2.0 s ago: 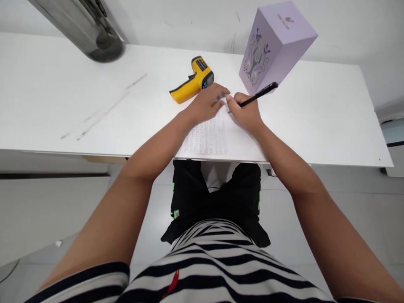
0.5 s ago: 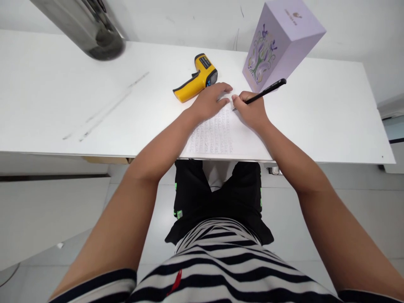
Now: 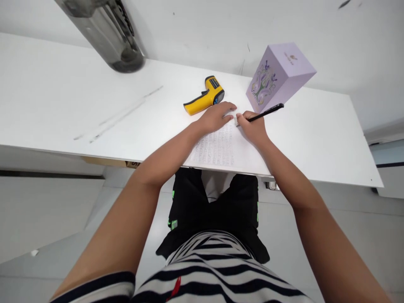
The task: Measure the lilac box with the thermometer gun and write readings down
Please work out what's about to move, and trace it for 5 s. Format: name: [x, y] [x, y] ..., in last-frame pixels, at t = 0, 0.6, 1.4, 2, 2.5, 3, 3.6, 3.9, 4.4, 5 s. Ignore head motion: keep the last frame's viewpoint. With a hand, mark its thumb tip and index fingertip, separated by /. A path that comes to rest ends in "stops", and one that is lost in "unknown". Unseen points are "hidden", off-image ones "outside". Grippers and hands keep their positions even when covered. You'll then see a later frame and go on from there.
yellow thermometer gun: [208, 96] [208, 96] [207, 95] [214, 79] [227, 88] [229, 91] [230, 93] [220, 77] [234, 98] [232, 100]
lilac box: [278, 77] [278, 77] [278, 77] [276, 83] [277, 85] [278, 79] [270, 81] [272, 76] [275, 78] [265, 84]
black pen: [261, 114] [262, 114] [238, 127] stops
left hand: [232, 117]/[236, 110] [231, 115]/[236, 112] [214, 106]/[203, 98] [220, 98]/[203, 66] [232, 104]/[226, 100] [236, 107]/[226, 108] [235, 110]/[227, 109] [228, 94]/[227, 90] [237, 114]/[230, 112] [240, 116]/[231, 113]
right hand: [237, 114]/[245, 125] [239, 113]/[245, 125] [249, 114]/[245, 107] [258, 103]/[300, 89] [260, 102]/[285, 93] [259, 101]/[282, 91] [253, 105]/[278, 90] [253, 106]/[281, 89] [257, 104]/[281, 90] [253, 105]/[271, 91]

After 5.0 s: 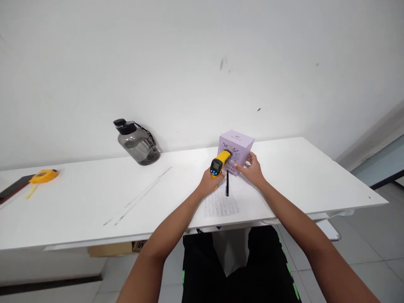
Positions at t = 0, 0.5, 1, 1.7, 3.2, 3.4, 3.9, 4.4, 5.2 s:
yellow thermometer gun: [219, 164] [219, 164] [220, 164] [220, 165] [213, 158] stops
lilac box: [235, 151] [235, 151] [235, 152] [235, 152] [247, 146] stops
left hand: [226, 174]/[221, 172] [227, 174]/[223, 172] [227, 174]/[222, 173] [226, 173]/[222, 173] [218, 166]/[212, 160] stops
right hand: [234, 164]/[244, 151] [234, 164]/[244, 151] [234, 164]/[243, 151] [234, 165]/[244, 151] [240, 160]/[257, 150] stops

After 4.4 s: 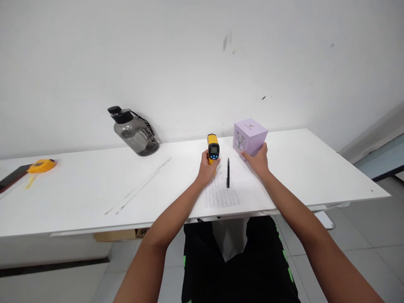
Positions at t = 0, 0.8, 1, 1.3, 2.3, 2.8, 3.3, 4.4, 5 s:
yellow thermometer gun: [213, 150] [213, 149] [213, 150] [213, 150] [206, 148] [205, 151] [205, 152] [202, 155] [202, 155]
black pen: [229, 173] [229, 173] [229, 173] [229, 173] [227, 175] [239, 178] [248, 168] [246, 163] [246, 163]
left hand: [218, 158]/[213, 152] [218, 158]/[213, 153] [218, 158]/[213, 153] [218, 158]/[213, 153] [210, 155]/[202, 147] [209, 158]/[203, 152] [214, 155]/[214, 152] [223, 168]/[223, 165] [223, 169]/[223, 164]
right hand: [242, 152]/[259, 142] [242, 152]/[258, 143] [242, 152]/[258, 142] [242, 152]/[259, 142] [228, 168]/[225, 163] [235, 166]/[232, 164] [232, 162]/[234, 169] stops

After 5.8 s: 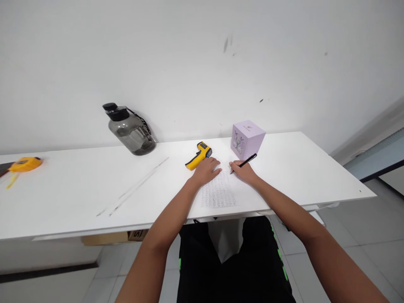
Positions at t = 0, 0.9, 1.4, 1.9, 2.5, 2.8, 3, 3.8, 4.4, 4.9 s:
black pen: [244, 162] [245, 163] [246, 163] [244, 162] [250, 162] [241, 168] [235, 169] [228, 167] [227, 173] [227, 173]
left hand: [221, 169]/[220, 164] [220, 169]/[221, 165] [220, 169]/[221, 165] [220, 169]/[221, 165] [221, 169]/[221, 165] [222, 168]/[221, 164] [221, 169]/[222, 161] [223, 169]/[222, 161] [220, 163]/[219, 162] [206, 157]/[199, 149]
right hand: [230, 163]/[232, 172] [231, 162]/[233, 172] [232, 161]/[234, 171] [230, 163]/[233, 172] [235, 154]/[234, 161] [232, 162]/[229, 158] [233, 162]/[227, 159] [234, 162]/[229, 159] [231, 159]/[229, 152] [240, 152]/[266, 139]

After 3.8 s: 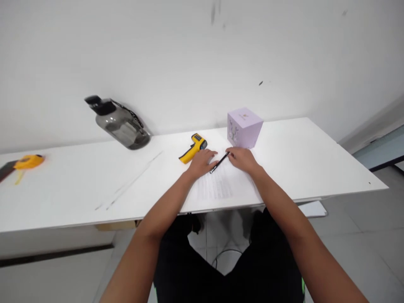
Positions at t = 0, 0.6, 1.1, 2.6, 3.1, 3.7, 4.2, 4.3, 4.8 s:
yellow thermometer gun: [194, 148] [194, 148] [196, 147] [210, 144] stops
lilac box: [244, 129] [244, 129] [244, 130] [236, 136] stops
left hand: [217, 163]/[217, 156] [213, 158]/[214, 156] [200, 152]/[193, 144] [204, 152]/[209, 155] stops
right hand: [229, 156]/[225, 153] [226, 154]/[224, 146] [235, 146]/[263, 130] [231, 145]/[245, 135] [228, 148]/[243, 136] stops

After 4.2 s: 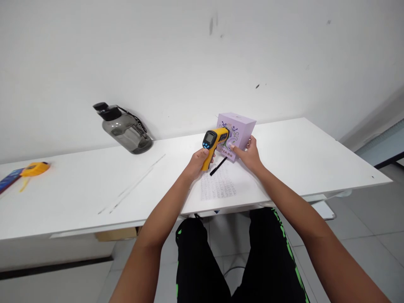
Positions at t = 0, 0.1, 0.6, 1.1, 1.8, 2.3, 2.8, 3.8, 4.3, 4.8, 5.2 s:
yellow thermometer gun: [213, 142] [213, 143] [213, 143] [213, 143] [199, 136] [197, 136] [195, 136] [199, 139] [199, 146] stops
lilac box: [235, 136] [236, 135] [236, 136] [235, 135] [254, 129] [253, 129] [252, 129] [249, 130] stops
black pen: [218, 166] [218, 166] [218, 166] [218, 166] [218, 166] [218, 166] [218, 166] [218, 166] [218, 166] [217, 167] [234, 145]
left hand: [207, 149]/[213, 152] [208, 149]/[213, 152] [209, 150]/[214, 153] [208, 149]/[213, 154] [204, 145]/[198, 141] [203, 144]/[198, 141] [203, 144]/[197, 140] [205, 149]/[195, 140] [202, 153]/[195, 146] [203, 154]/[197, 148] [204, 150]/[201, 145]
right hand: [231, 146]/[244, 133] [231, 146]/[244, 134] [231, 146]/[244, 134] [231, 146]/[244, 133] [244, 138]/[266, 129] [243, 139]/[266, 130] [241, 141]/[263, 129] [239, 144]/[261, 131] [236, 146]/[246, 128] [221, 164]/[219, 164] [233, 149]/[237, 149]

